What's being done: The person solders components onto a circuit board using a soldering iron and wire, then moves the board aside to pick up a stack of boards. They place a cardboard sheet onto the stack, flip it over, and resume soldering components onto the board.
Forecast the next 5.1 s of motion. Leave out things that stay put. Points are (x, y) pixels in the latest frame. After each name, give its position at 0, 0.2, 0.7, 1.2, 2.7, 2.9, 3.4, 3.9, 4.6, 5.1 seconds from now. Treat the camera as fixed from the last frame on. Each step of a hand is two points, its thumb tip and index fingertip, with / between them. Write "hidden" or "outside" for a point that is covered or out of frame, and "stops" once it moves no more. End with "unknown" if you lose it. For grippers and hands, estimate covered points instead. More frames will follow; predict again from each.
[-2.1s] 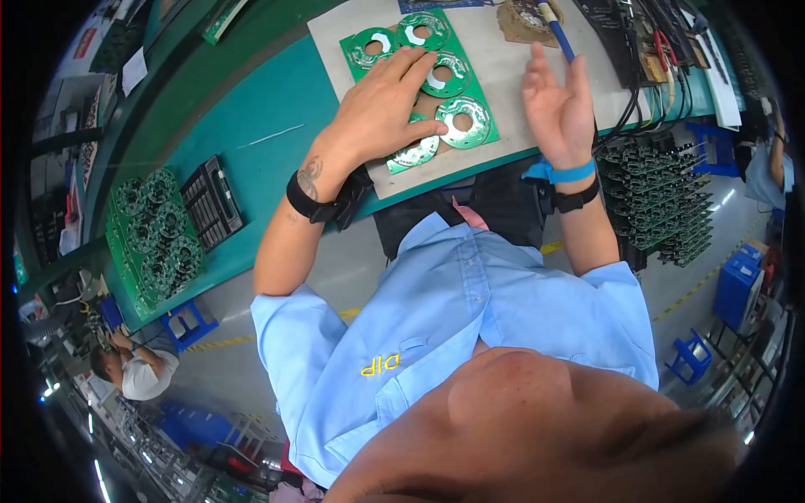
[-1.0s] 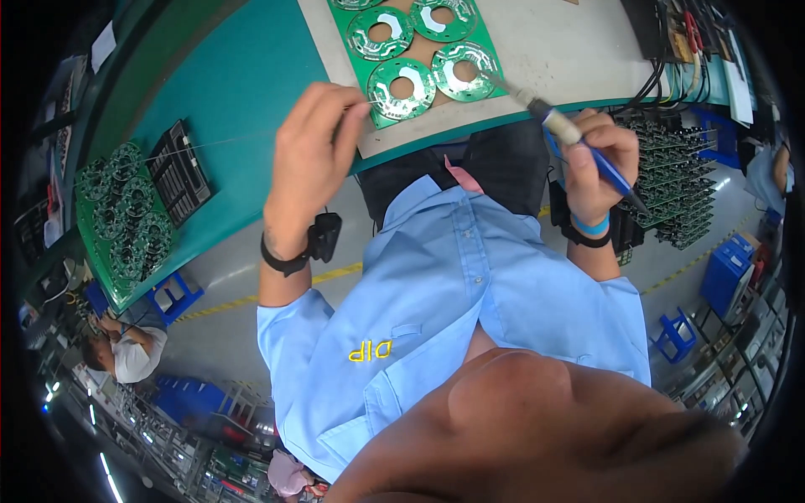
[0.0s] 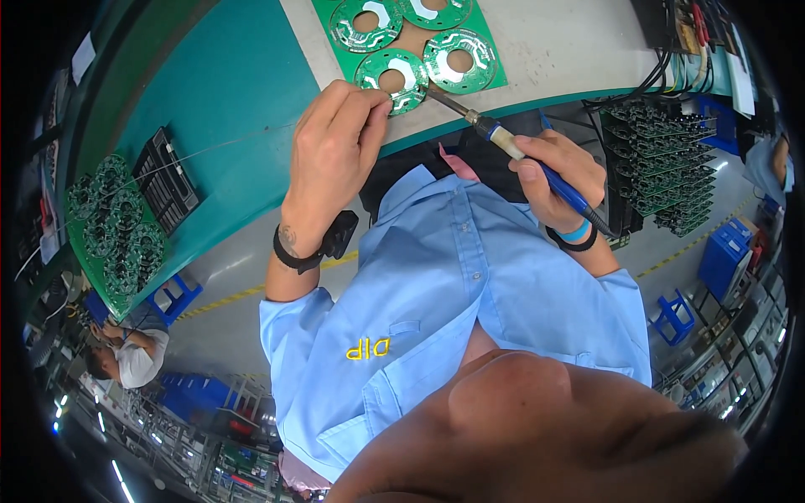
blue-handled soldering iron: (513, 147) (511, 146) (508, 151) (507, 151) (518, 147) (522, 151) (515, 148) (608, 27) (512, 148) (567, 147)
thin solder wire: (245, 133) (246, 132) (251, 126) (252, 124) (235, 129) (233, 127) (238, 129) (244, 112) (250, 120) (239, 116)
left hand: (386, 109)/(381, 103) (389, 108)/(385, 101) (398, 109)/(394, 101) (398, 104)/(398, 93) (357, 93)/(350, 86) (371, 97)/(363, 87) (374, 90)/(363, 86) (373, 93)/(370, 85) (394, 103)/(392, 96) (374, 96)/(371, 89)
right hand: (517, 157)/(518, 133) (516, 157)/(517, 134) (512, 163)/(514, 142) (507, 164)/(511, 141) (522, 160)/(524, 138) (527, 163)/(527, 140) (520, 163)/(522, 142) (601, 33)/(610, 12) (513, 158)/(516, 140) (570, 156)/(574, 140)

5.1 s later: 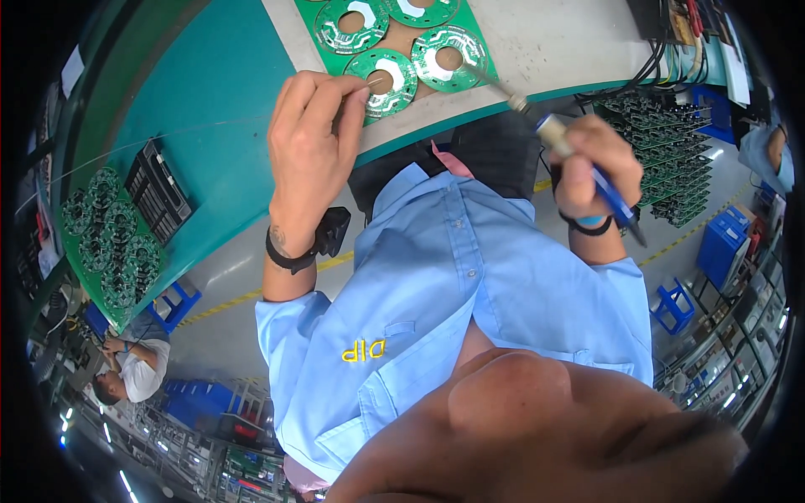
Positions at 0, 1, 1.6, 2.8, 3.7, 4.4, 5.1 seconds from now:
blue-handled soldering iron: (562, 143) (515, 150) (508, 146) (507, 155) (511, 156) (528, 125) (510, 116)
thin solder wire: (226, 123) (243, 84) (244, 78) (246, 83) (224, 70) (245, 47) (245, 72)
left hand: (363, 97)/(360, 89) (379, 87)/(385, 78) (382, 88)/(389, 78) (387, 89)/(389, 78) (351, 83)/(344, 86) (379, 72)/(375, 63) (386, 75)/(378, 69)
right hand: (566, 152)/(570, 136) (519, 170)/(518, 152) (515, 162)/(508, 151) (511, 168)/(504, 155) (516, 175)/(515, 158) (537, 141)/(532, 119) (518, 131)/(517, 111)

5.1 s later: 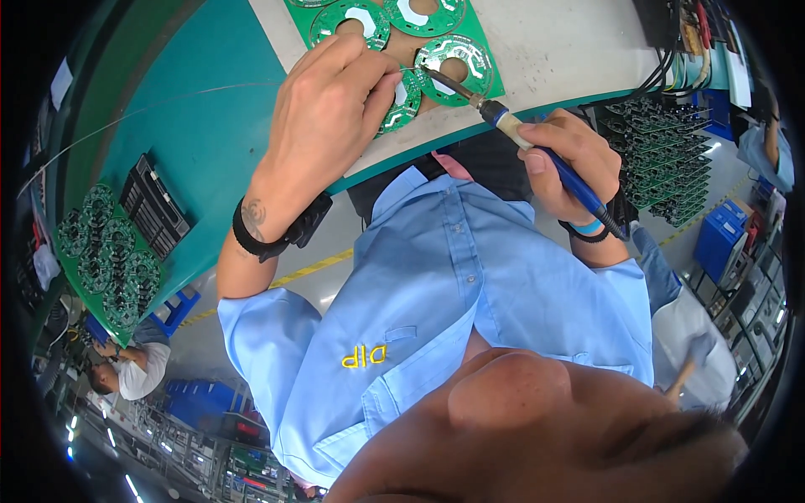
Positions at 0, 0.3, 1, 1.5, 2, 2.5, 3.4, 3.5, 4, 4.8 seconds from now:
blue-handled soldering iron: (518, 131) (518, 132) (611, 31) (511, 148) (505, 147) (503, 146) (538, 140) (544, 129) (524, 128) (529, 131)
thin solder wire: (239, 84) (238, 77) (245, 20) (249, 11) (250, 19) (248, 32) (245, 55) stops
left hand: (389, 83)/(380, 77) (393, 78)/(388, 71) (390, 66)/(397, 54) (382, 61)/(386, 50) (379, 64)/(387, 51) unknown
right hand: (527, 147)/(526, 126) (527, 147)/(526, 126) (604, 52)/(600, 37) (513, 165)/(509, 154) (505, 159)/(502, 147) (503, 158)/(497, 147) (536, 155)/(539, 137) (549, 143)/(550, 126) (538, 131)/(535, 118) (536, 135)/(542, 121)

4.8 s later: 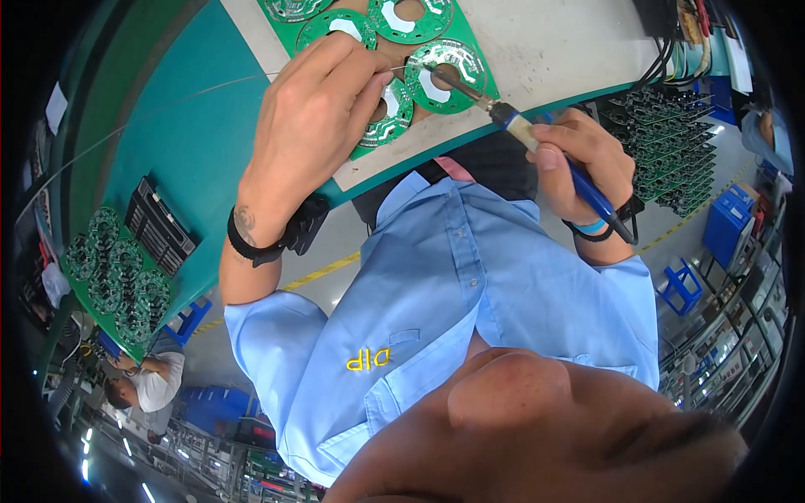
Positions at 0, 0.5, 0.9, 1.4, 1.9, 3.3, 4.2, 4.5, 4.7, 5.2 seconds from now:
blue-handled soldering iron: (530, 135) (606, 12) (558, 111) (543, 107) (602, 13) (483, 97) (490, 79) (492, 69) (492, 67) (497, 78)
thin solder wire: (239, 79) (215, 78) (203, 93) (204, 92) (194, 103) (207, 92) (210, 87) (216, 84) stops
left hand: (384, 77)/(381, 68) (360, 66)/(351, 54) (333, 67)/(331, 56) (334, 68)/(335, 55) (321, 64)/(312, 59) (346, 62)/(343, 51) (351, 59)/(343, 50) (350, 56)/(345, 46) (353, 53)/(348, 42) (345, 51)/(333, 42)
right hand: (537, 138)/(542, 123) (595, 39)/(598, 16) (579, 127)/(567, 93) (559, 115)/(548, 91) (598, 47)/(601, 19) (502, 116)/(489, 89) (512, 93)/(493, 66) (514, 84)/(493, 59) (509, 84)/(490, 58) (519, 95)/(498, 65)

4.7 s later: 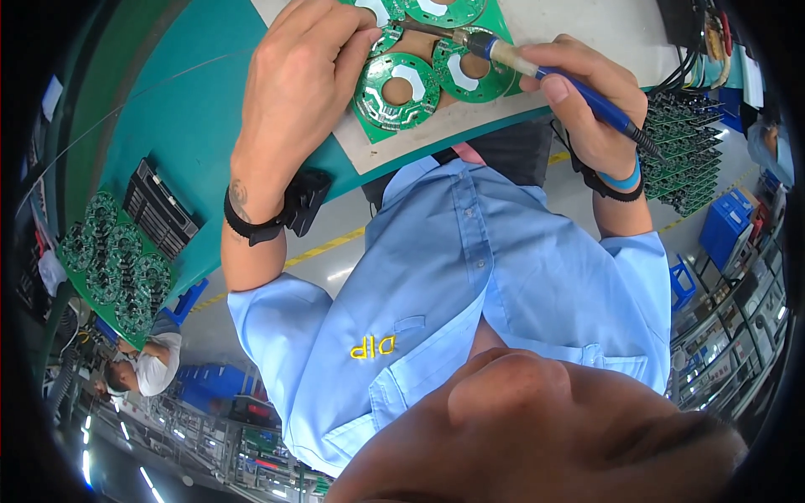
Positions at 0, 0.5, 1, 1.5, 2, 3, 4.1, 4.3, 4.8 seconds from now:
blue-handled soldering iron: (522, 62) (528, 74) (527, 78) (516, 75) (631, 9) (519, 81) (517, 88) stops
thin solder wire: (226, 55) (224, 58) (224, 61) (223, 63) (222, 59) (228, 49) (200, 58) (203, 53) (223, 44)
left hand: (374, 33)/(370, 22) (366, 31)/(354, 21) (367, 38)/(360, 26) (367, 37)/(363, 29) (360, 32)/(350, 20) (366, 28)/(365, 19) (331, 8)/(316, 7) (344, 9)/(325, 4) (367, 22)/(368, 12)
right hand: (537, 80)/(521, 52) (549, 94)/(529, 60) (549, 97)/(534, 65) (542, 97)/(526, 65) (631, 33)/(632, 11) (537, 107)/(527, 83) unknown

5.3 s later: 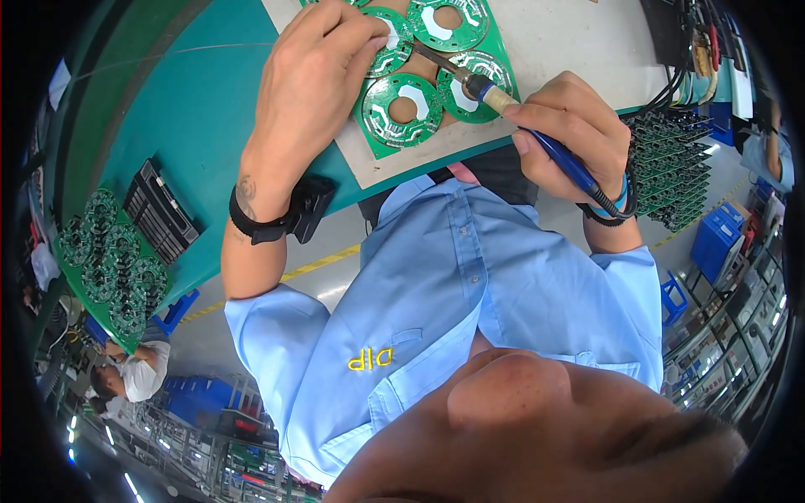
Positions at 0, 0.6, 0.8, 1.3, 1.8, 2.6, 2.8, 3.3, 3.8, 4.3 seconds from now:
blue-handled soldering iron: (506, 104) (596, 79) (627, 35) (514, 106) (512, 110) (519, 70) (515, 71) (535, 76) (506, 87) (500, 83)
thin solder wire: (239, 44) (214, 38) (221, 34) (226, 30) (227, 30) (236, 15) (237, 15) outside outside outside
left hand: (379, 40)/(378, 28) (345, 14)/(332, 8) (351, 27)/(336, 19) (351, 25)/(342, 15) (354, 26)/(341, 17) (372, 25)/(364, 19) (374, 25)/(367, 19) (357, 17)/(350, 9) (371, 14)/(364, 9) (377, 12)/(372, 5)
right hand: (523, 129)/(516, 109) (593, 100)/(599, 76) (618, 63)/(631, 46) (524, 129)/(522, 110) (525, 126)/(521, 108) (536, 95)/(524, 66) (532, 95)/(519, 66) (546, 103)/(539, 73) (521, 118)/(503, 93) (514, 117)/(496, 91)

